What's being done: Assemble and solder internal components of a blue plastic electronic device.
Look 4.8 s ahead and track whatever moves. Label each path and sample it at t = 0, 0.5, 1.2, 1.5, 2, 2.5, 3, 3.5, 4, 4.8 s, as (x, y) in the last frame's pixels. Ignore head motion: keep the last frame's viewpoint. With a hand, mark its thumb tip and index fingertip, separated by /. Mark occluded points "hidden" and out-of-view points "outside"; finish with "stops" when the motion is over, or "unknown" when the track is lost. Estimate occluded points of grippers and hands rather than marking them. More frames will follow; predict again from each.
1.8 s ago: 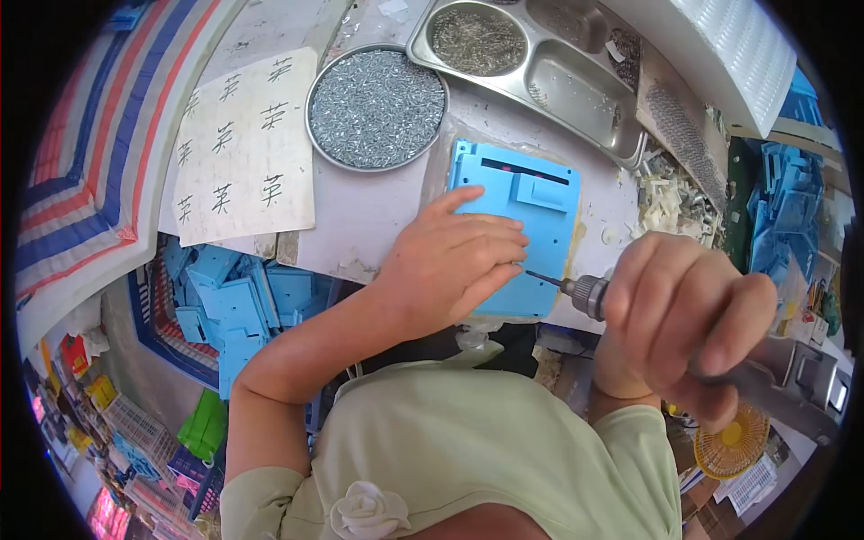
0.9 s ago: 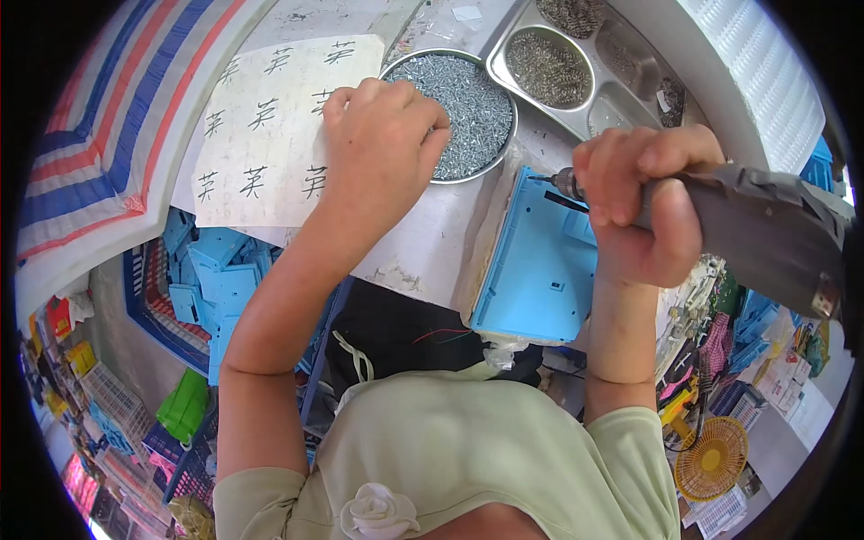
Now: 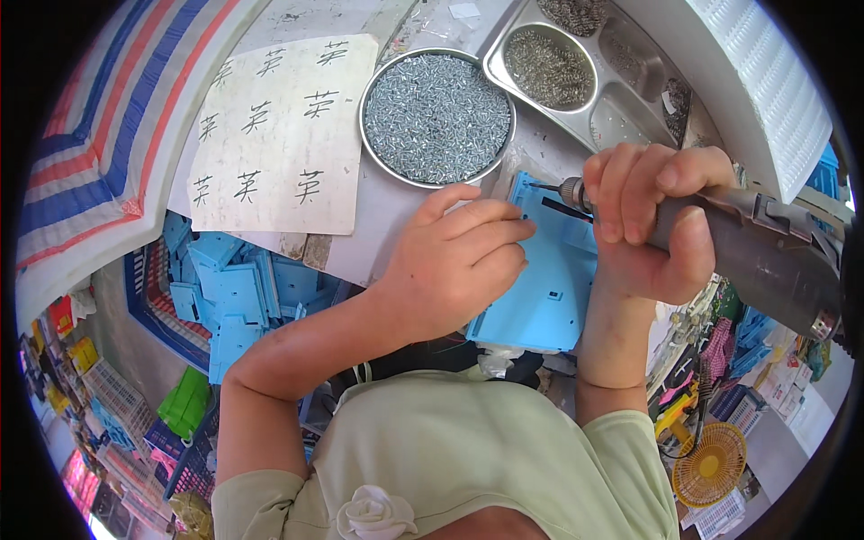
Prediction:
grey electric screwdriver: (715, 240) (706, 231) (703, 232) (704, 245) (727, 335) (724, 339) (709, 238) (691, 281) (696, 432) (618, 422)
left hand: (507, 267)/(515, 256) (507, 267)/(517, 255) (506, 267)/(515, 257) (511, 260)/(511, 248) (515, 232)/(495, 233) (512, 244)/(513, 247) (514, 290)/(509, 298) (508, 294)/(507, 295) (510, 283)/(515, 277) (439, 132)/(438, 128)
right hand: (692, 232)/(671, 173) (672, 217)/(654, 165) (676, 224)/(657, 167) (693, 245)/(673, 178) (739, 370)/(735, 310) (735, 358)/(724, 297) (653, 202)/(632, 179) (595, 248)/(604, 233) (685, 464)/(692, 404) (490, 387)/(519, 369)

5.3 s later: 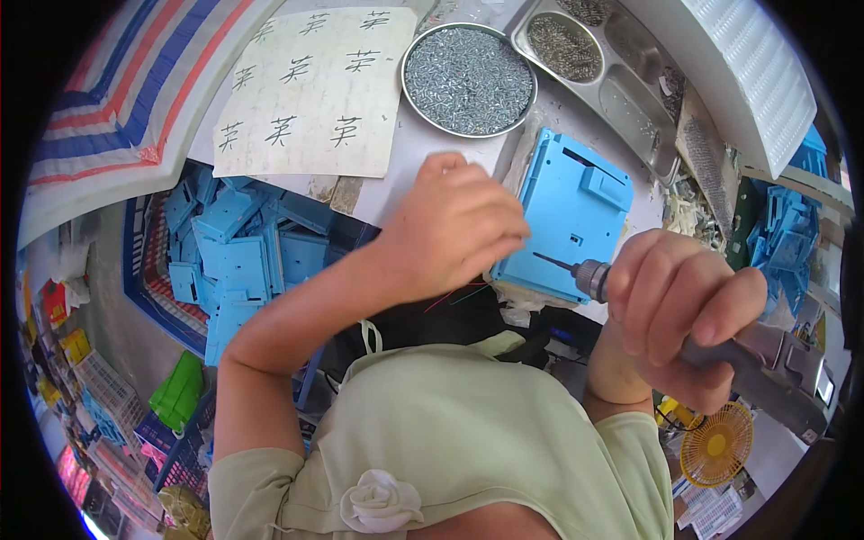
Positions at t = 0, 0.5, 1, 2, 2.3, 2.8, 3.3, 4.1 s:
grey electric screwdriver: (715, 344) (695, 378) (618, 386) (718, 342) (757, 371) (777, 302) (775, 303) (769, 303)
closed blue plastic device: (564, 219) (564, 219) (564, 219) (564, 219) (559, 197) hidden hidden hidden
left hand: (508, 240)/(519, 230) (504, 281)/(516, 266) (450, 223)/(481, 186) (562, 242)/(582, 212) (517, 193)/(528, 157) (264, 258)/(227, 236) unknown
right hand: (706, 404)/(706, 329) (675, 430)/(675, 360) (520, 390)/(543, 340) (687, 322)/(681, 291) (757, 375)/(764, 336) (766, 294)/(758, 256) (763, 286)/(758, 267) (759, 286)/(754, 269)

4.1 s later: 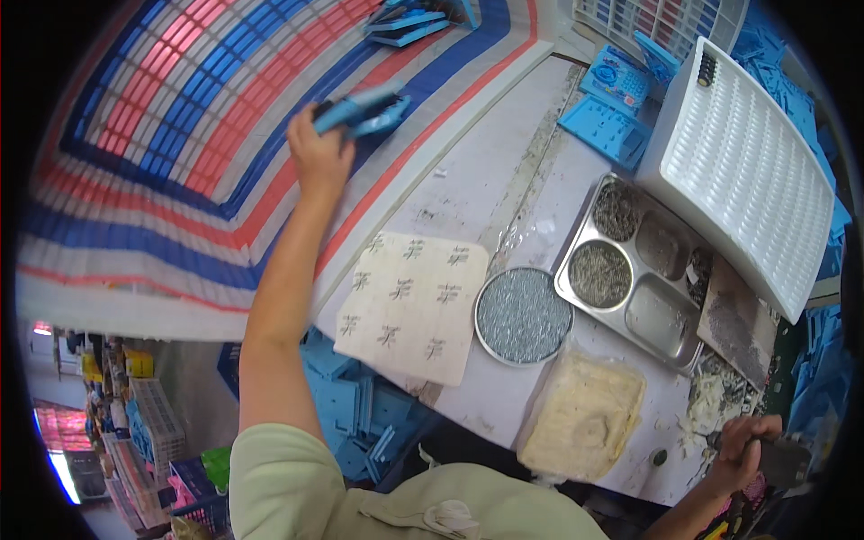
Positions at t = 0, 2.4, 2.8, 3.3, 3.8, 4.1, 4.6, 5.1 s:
open blue housing with circuit board: (356, 105) (583, 417) stops
open blue housing with circuit board: (378, 120) (408, 233) stops
left hand: (347, 140)/(342, 128) (561, 453)/(580, 450) (537, 483)/(548, 480) (555, 477)/(572, 474) (549, 484)/(563, 481) (512, 450)/(515, 448) (499, 480)/(504, 475) (517, 456)/(527, 448)
right hand: (755, 445)/(757, 427) (567, 507)/(577, 485) (570, 469)/(573, 456) (613, 455)/(589, 446) (591, 474)/(592, 458) (562, 463)/(567, 443) (522, 462)/(532, 451) (587, 468)/(595, 454)

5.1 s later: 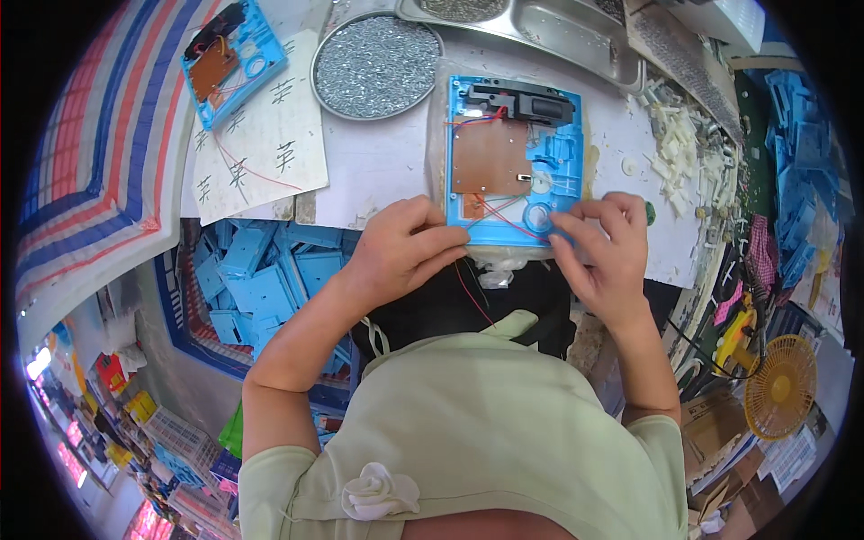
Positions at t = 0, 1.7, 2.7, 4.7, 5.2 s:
white plastic lever: hidden hidden hidden (586, 260) (664, 251)
left hand: (456, 253)/(461, 236) (448, 263)/(453, 245) (436, 258)/(450, 241) (541, 250)/(535, 233) (543, 191)/(545, 179)

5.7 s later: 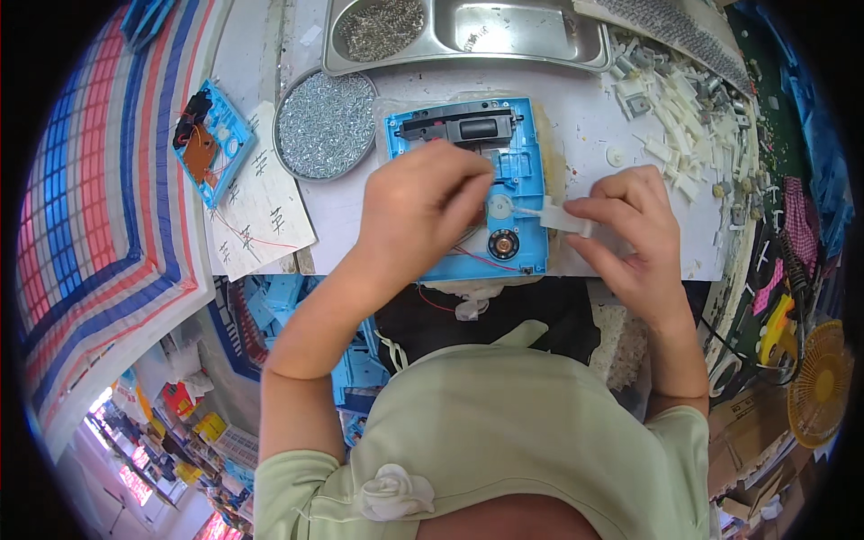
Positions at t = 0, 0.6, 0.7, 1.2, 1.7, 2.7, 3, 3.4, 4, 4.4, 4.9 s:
white plastic lever: (560, 217) (510, 202) (506, 204) (518, 209) stops
small metal motor: hidden hidden hidden hidden hidden (703, 228) (688, 210) (651, 209) (553, 239) (551, 243) (539, 261)
left hand: (483, 183)/(479, 176) (479, 182)/(478, 175) (473, 183)/(472, 178) (479, 210)/(483, 178) (614, 176)/(605, 147) (610, 19)/(592, 9) outside (552, 228)/(570, 218) (527, 263)/(523, 225) (526, 263)/(517, 232) (516, 266)/(514, 252)
right hand: (583, 239)/(579, 205) (538, 224)/(529, 196) (527, 227)/(515, 199) (719, 166)/(721, 156) (706, 138)/(719, 126) (714, 263)/(709, 222) (678, 232)/(690, 189) (658, 225)/(650, 188) (549, 271)/(536, 209) (544, 266)/(545, 206) (546, 274)/(545, 252)

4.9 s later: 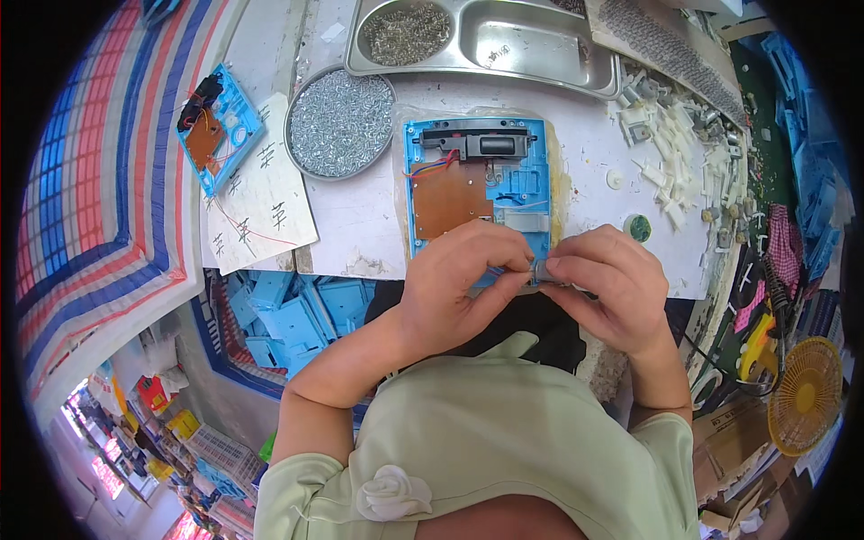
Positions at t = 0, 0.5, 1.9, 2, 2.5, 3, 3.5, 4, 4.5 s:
small metal motor: (543, 271) (565, 257) (531, 183) (531, 182) hidden hidden hidden hidden hidden
left hand: (519, 276)/(521, 262) (511, 257)/(514, 224) (429, 184)/(424, 166) (442, 201)/(439, 191) (452, 215)/(447, 216) (449, 219)/(441, 218) (496, 184)/(493, 170) (478, 185)/(478, 175) (456, 187)/(454, 177)
right hand: (547, 284)/(551, 263) (570, 267)/(573, 249) (538, 194)/(542, 168) (541, 192)/(545, 168) (478, 185)/(473, 170) (522, 180)/(522, 173) (521, 182)/(532, 173) (523, 183)/(533, 177) (488, 178)/(473, 162)

